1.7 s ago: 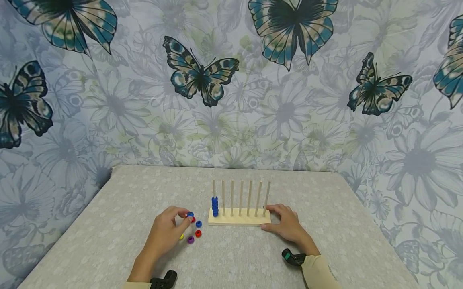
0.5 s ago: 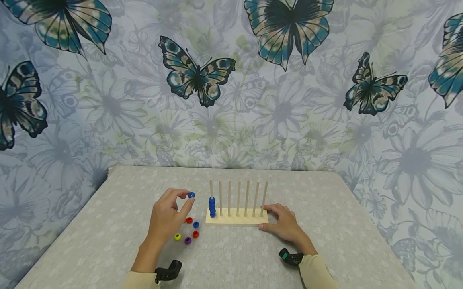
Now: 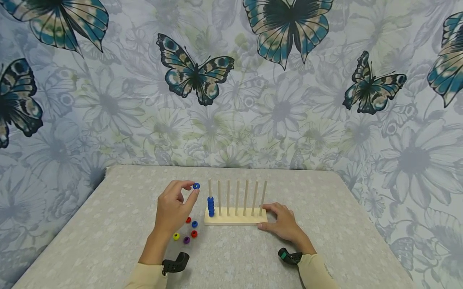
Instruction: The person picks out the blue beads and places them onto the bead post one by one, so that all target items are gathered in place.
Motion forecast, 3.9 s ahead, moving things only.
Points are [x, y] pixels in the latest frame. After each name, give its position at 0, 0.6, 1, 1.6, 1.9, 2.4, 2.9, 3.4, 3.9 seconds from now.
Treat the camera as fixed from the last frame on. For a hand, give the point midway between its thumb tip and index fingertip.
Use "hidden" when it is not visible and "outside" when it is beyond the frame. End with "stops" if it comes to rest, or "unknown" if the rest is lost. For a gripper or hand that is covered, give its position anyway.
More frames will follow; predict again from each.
blue bead: [196, 186] [202, 180] [204, 178] [208, 179] [208, 179] [209, 180] [209, 181] [210, 197] [210, 197]
left hand: [191, 188] [198, 182] [200, 179] [203, 179] [204, 179] [204, 180] [204, 180] [202, 180] [195, 179]

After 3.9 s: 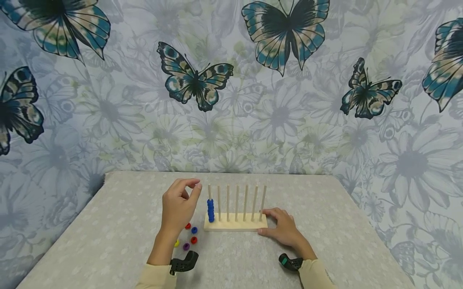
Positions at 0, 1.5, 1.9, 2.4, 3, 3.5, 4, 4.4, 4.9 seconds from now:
left hand: [195, 183] [187, 211] [187, 217] [187, 222] [189, 227] [190, 228] stops

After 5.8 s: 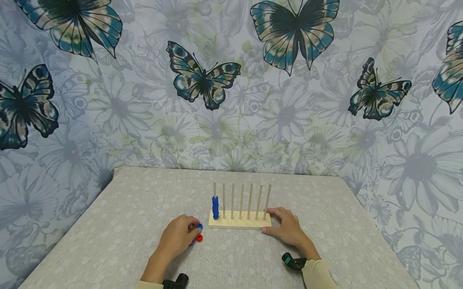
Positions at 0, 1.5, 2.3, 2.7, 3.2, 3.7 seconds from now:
blue bead: [200, 226] [196, 203] [203, 187] [207, 181] [213, 180] [215, 181]
left hand: [195, 228] [191, 205] [197, 189] [201, 183] [208, 182] [209, 182]

